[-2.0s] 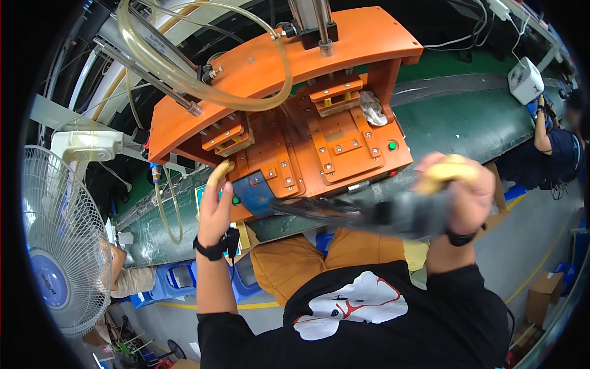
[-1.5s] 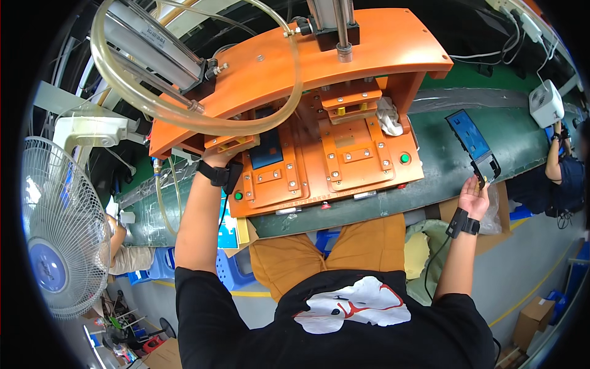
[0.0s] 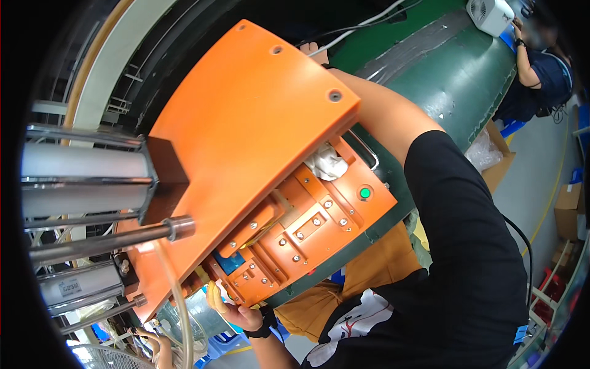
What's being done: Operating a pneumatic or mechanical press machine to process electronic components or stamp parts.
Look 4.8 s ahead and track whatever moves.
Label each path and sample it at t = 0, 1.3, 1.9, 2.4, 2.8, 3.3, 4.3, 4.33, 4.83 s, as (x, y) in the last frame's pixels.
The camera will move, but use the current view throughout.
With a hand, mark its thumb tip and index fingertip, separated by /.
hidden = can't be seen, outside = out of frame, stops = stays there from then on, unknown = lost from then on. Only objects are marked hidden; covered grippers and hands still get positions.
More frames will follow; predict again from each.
black phone frame: hidden (250, 282) (236, 270) (236, 270) (236, 270) (236, 270) (236, 270) (236, 270) (221, 275)
blue adhesive film: (244, 320) (244, 320) (244, 320) (244, 320) (244, 320) (247, 320) (212, 341) (210, 346) (266, 316)
left hand: (243, 308)/(213, 286) (277, 308)/(250, 300) (263, 296)/(222, 269) (241, 316)/(214, 309) (273, 313)/(255, 308) (247, 315)/(244, 315) (212, 354)/(211, 348) (214, 355)/(213, 349) (242, 310)/(239, 307)
right hand: (282, 83)/(295, 53) (285, 288)/(264, 287) (341, 286)/(335, 277) (319, 305)/(311, 298) (284, 305)/(282, 303) (269, 308)/(274, 307) (270, 331)/(263, 325) (270, 329)/(262, 325) (249, 300)/(235, 305)

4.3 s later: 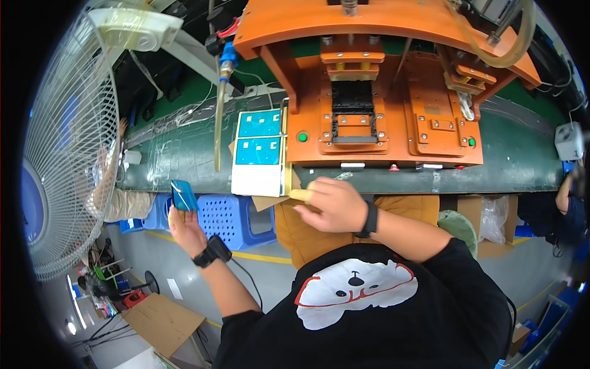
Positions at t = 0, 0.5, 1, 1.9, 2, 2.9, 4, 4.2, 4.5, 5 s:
black phone frame: (353, 111) (357, 96) (500, 155) (495, 138) (499, 117) hidden hidden hidden hidden hidden
black phone frame: hidden hidden hidden hidden hidden hidden (402, 165) (391, 151) (404, 153) (390, 155)
blue adhesive film: hidden hidden (498, 149) (492, 127) (496, 105) hidden hidden hidden hidden hidden
blue adhesive film: (183, 196) (344, 176) (351, 105) (352, 92) stops
left hand: (176, 209)/(180, 203) (300, 160)/(300, 154) (321, 75)/(321, 60) (315, 73)/(318, 56) (311, 112)/(311, 91) (290, 142)/(292, 125) (366, 224)/(387, 193) (351, 184)/(350, 139) (341, 123)/(336, 99) (371, 225)/(386, 185)
right hand: (302, 205)/(299, 193) (372, 133)/(368, 121) (521, 184)/(518, 173) (505, 173)/(501, 171) (507, 146)/(502, 144) (453, 59)/(457, 62) (373, 214)/(362, 192) (363, 198)/(350, 181) (374, 196)/(364, 180) (365, 200)/(352, 180)

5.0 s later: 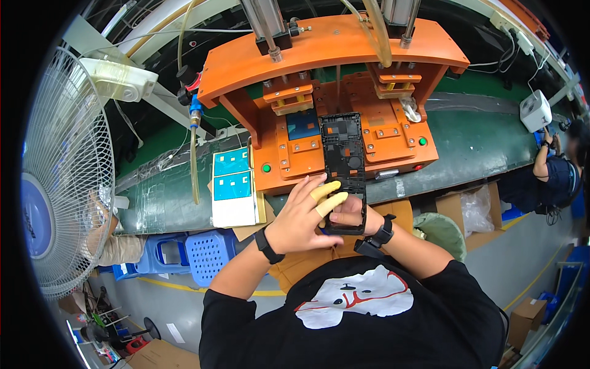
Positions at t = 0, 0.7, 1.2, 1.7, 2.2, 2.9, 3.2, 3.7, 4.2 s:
black phone frame: (344, 170) (305, 133) (303, 137) (303, 137) (303, 137) (303, 137) (303, 137) (302, 136) (412, 178)
blue adhesive film: (231, 186) (231, 186) (231, 186) (231, 186) (231, 186) (232, 195) (207, 190) (219, 246) (295, 158)
left hand: (338, 235)/(343, 196) (294, 165)/(301, 133) (284, 192)/(273, 160) (255, 198)/(245, 184) (261, 204)/(250, 189) (255, 201)/(249, 196) (187, 190)/(189, 191) (201, 253)/(202, 251) (267, 141)/(264, 139)
right hand: (330, 214)/(316, 199) (348, 220)/(341, 211) (344, 229)/(337, 222) (311, 239)/(305, 234) (275, 239)/(268, 231) (273, 238)/(265, 229) (269, 236)/(262, 228) (319, 162)/(317, 151) (481, 178)/(469, 166)

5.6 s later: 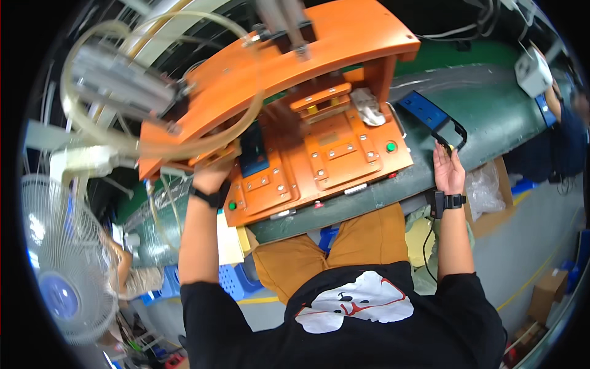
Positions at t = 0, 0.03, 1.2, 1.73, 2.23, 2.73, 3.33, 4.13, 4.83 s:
black phone frame: hidden hidden hidden (450, 103) (398, 202) (300, 210) (256, 167) (255, 172) (255, 172)
pale yellow backing sheet: (230, 235) (230, 235) (230, 235) (230, 235) (230, 235) (230, 235) (230, 235) (230, 235) (221, 227)
left hand: (231, 146)/(225, 132) (236, 152)/(228, 139) (219, 214)/(212, 197) (226, 206)/(216, 192) (337, 283)/(328, 252) (308, 260)/(295, 242) (262, 200)/(253, 169) (262, 227)/(240, 199) (245, 256)/(238, 248)
right hand: (456, 150)/(447, 142) (456, 150)/(447, 142) (340, 57)/(352, 57) (460, 118)/(454, 116) (369, 233)/(364, 230) (300, 250)/(291, 249) (322, 246)/(320, 240) (325, 237)/(322, 228) (302, 245)/(299, 238)

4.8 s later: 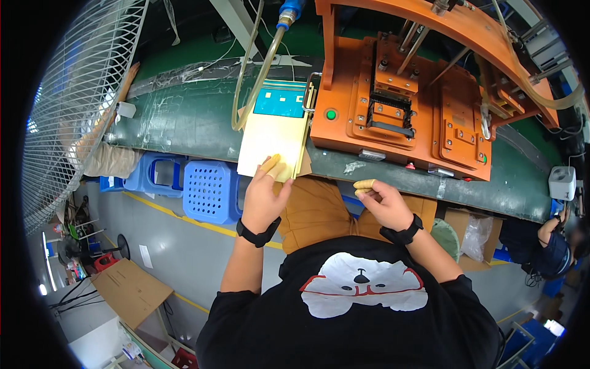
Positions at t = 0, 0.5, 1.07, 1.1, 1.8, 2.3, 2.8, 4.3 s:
black phone frame: (391, 106) (391, 106) (391, 106) (391, 106) (391, 106) (391, 106) (391, 106) (491, 165)
blue adhesive film: (280, 102) (288, 148) (331, 170) (339, 171) (366, 185) (381, 200) (363, 195) (367, 80)
pale yellow backing sheet: (274, 132) (291, 178) (330, 194) (335, 194) (420, 192) (414, 251) hidden hidden
left hand: (287, 180)/(283, 167) (309, 227)/(306, 221) (338, 209)/(336, 181) (342, 207)/(342, 179) (305, 172)/(325, 158) (352, 188)/(360, 173) (363, 204)/(370, 185) (364, 55)/(365, 39)
right hand: (360, 196)/(357, 187) (328, 180)/(314, 179) (335, 196)/(331, 193) (338, 197)/(335, 194) (437, 202)/(433, 197) (431, 272)/(426, 273) (399, 158)/(407, 137) (493, 199)/(491, 196)

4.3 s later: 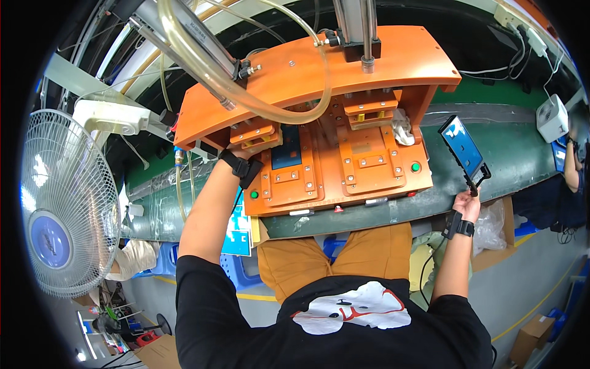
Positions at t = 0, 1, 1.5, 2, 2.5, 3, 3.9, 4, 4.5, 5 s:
black phone frame: hidden hidden hidden (472, 120) (447, 223) (320, 207) (288, 166) stops
left hand: (275, 127)/(273, 111) (241, 196)/(239, 178) (243, 200)/(243, 185) (252, 197)/(254, 184) (345, 281)/(350, 257) (319, 260)/(314, 233) (279, 195)/(285, 163) (281, 194)/(286, 163) (263, 214)/(250, 188) (245, 238)/(239, 225)
right hand: (478, 187)/(475, 185) (415, 82)/(416, 86) (401, 82)/(403, 80) (492, 129)/(489, 128) (408, 256)/(405, 244) (308, 247)/(298, 234) (331, 253)/(328, 242) (324, 247)/(323, 236) (333, 244)/(332, 235) (297, 250)/(296, 247)

